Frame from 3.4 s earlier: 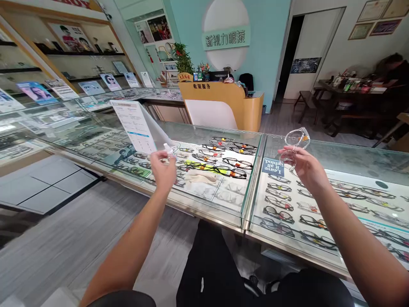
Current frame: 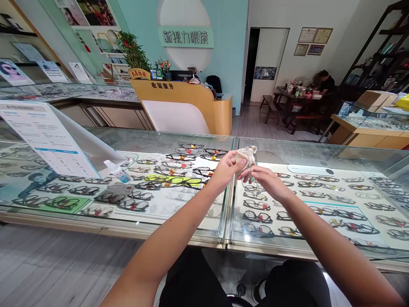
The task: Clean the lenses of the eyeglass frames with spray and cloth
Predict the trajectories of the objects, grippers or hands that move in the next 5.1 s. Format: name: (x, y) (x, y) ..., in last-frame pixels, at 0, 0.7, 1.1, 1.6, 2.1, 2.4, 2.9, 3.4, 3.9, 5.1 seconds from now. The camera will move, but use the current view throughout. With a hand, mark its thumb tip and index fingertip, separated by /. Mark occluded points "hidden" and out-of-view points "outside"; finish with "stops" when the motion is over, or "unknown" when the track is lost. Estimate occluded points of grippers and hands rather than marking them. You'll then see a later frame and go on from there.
left hand: (249, 160)/(244, 157) (252, 165)/(247, 163) (245, 155)/(250, 160) (252, 166)/(246, 157) (244, 155)/(243, 163) (249, 168)/(247, 160) (245, 156)/(244, 165) (253, 166)/(246, 163) (248, 161)/(248, 161) (255, 169)/(249, 164)
right hand: (250, 173)/(240, 177) (250, 173)/(241, 181) (251, 170)/(243, 180) (253, 168)/(244, 178) (251, 170)/(246, 182) (255, 169)/(249, 181) (253, 169)/(249, 183) (250, 171)/(244, 185) (255, 168)/(251, 182) (254, 172)/(249, 186)

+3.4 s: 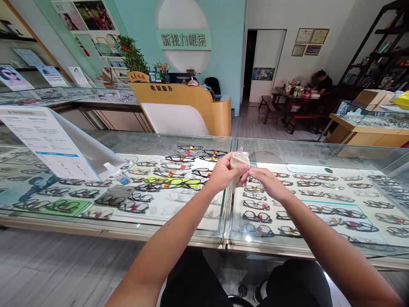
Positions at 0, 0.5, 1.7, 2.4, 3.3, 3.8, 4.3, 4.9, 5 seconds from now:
clear-framed eyeglasses: (245, 166) (248, 167) (248, 167) (249, 166) (259, 156) (255, 155) (255, 155) (252, 156) (252, 156)
cream cleaning cloth: (239, 162) (242, 167) (242, 164) (242, 162) (246, 181) (248, 182) (246, 180) stops
left hand: (250, 166)/(244, 164) (245, 161)/(246, 162) (252, 168)/(247, 164) (252, 166)/(250, 162) (250, 162)/(250, 175) (252, 165)/(250, 178) (250, 162)/(251, 174) (256, 169)/(253, 173) (257, 171)/(255, 171)
right hand: (248, 171)/(243, 185) (253, 167)/(249, 182) (251, 171)/(247, 185) (252, 169)/(247, 184) (264, 156)/(254, 164) (259, 159)/(248, 165) (257, 160)/(245, 163) (254, 162)/(242, 162) (254, 161)/(242, 162)

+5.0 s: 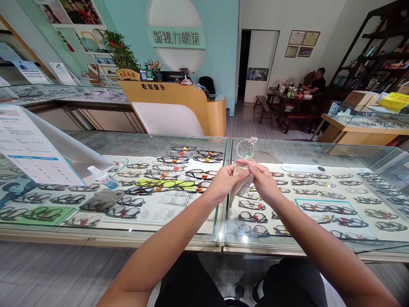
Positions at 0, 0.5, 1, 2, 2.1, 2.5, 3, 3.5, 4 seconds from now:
clear-framed eyeglasses: (246, 157) (252, 155) (256, 153) (252, 155) (249, 156) (250, 155) (254, 154) (252, 156) (256, 153)
right hand: (248, 162)/(236, 163) (253, 158)/(242, 157) (257, 156)/(245, 156) (252, 160)/(239, 158) (250, 162)/(237, 159) (249, 165)/(246, 182) (256, 160)/(244, 158) (248, 164)/(243, 181) (255, 160)/(244, 167)

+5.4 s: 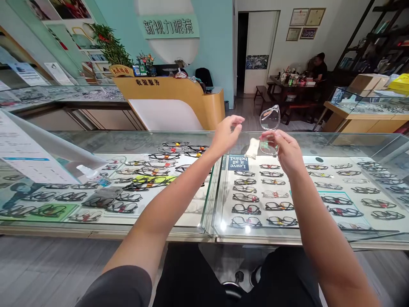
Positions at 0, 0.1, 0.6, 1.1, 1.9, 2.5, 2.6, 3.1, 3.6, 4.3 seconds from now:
clear-framed eyeglasses: (270, 130) (264, 133) (240, 117) (229, 74) (231, 77) (232, 80) (232, 80) (232, 81) (227, 80) (233, 81)
left hand: (241, 126)/(245, 122) (239, 126)/(243, 113) (230, 131)/(224, 84) (222, 102)/(185, 55) (218, 102)/(189, 60) (222, 106)/(185, 59) (222, 107)/(186, 59) (222, 106)/(190, 62) (215, 105)/(191, 67) (226, 113)/(185, 64)
right hand: (274, 132)/(264, 135) (267, 133)/(258, 139) (242, 111)/(237, 136) (253, 105)/(274, 50) (250, 101)/(267, 60) (253, 103)/(265, 62) (253, 103)/(265, 62) (253, 104)/(264, 60) (251, 102)/(263, 51) (248, 104)/(265, 58)

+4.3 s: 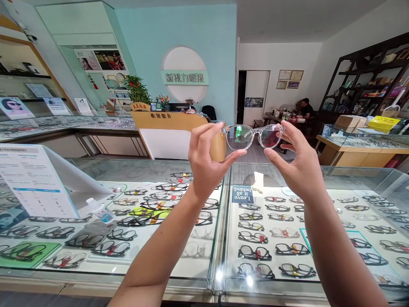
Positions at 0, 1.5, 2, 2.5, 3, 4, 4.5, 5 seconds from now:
clear-framed eyeglasses: (254, 135) (244, 133) (252, 133) (250, 132) (250, 136) (252, 140) (253, 149) (254, 157)
left hand: (247, 157)/(222, 125) (233, 147)/(216, 119) (246, 152)/(222, 124) (241, 149)/(220, 121) (238, 151)/(219, 118) (244, 155)/(227, 123) (246, 158)/(237, 128) (247, 164)/(247, 133)
right hand: (266, 151)/(278, 120) (272, 150)/(274, 124) (278, 142)/(279, 123) (279, 140)/(277, 127) (291, 135)/(281, 128) (287, 139)/(271, 134) (269, 150)/(262, 146) (259, 158)/(255, 164)

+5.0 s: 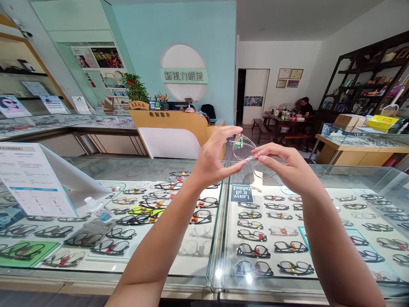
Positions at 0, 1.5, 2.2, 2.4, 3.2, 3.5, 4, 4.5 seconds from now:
clear-framed eyeglasses: (253, 156) (250, 154) (251, 143) (247, 140) (210, 185) (204, 191) (204, 194) (204, 194)
left hand: (246, 163)/(246, 132) (249, 164)/(242, 130) (252, 152)/(251, 157) (253, 151)/(252, 154) (212, 183)/(209, 184) (204, 191)/(203, 192) (202, 190)/(203, 189) (205, 184)/(206, 183)
right hand: (257, 157)/(254, 163) (257, 155)/(254, 161) (258, 148)/(253, 149) (254, 151)/(248, 149) (270, 179)/(276, 189) (271, 181)/(274, 190) stops

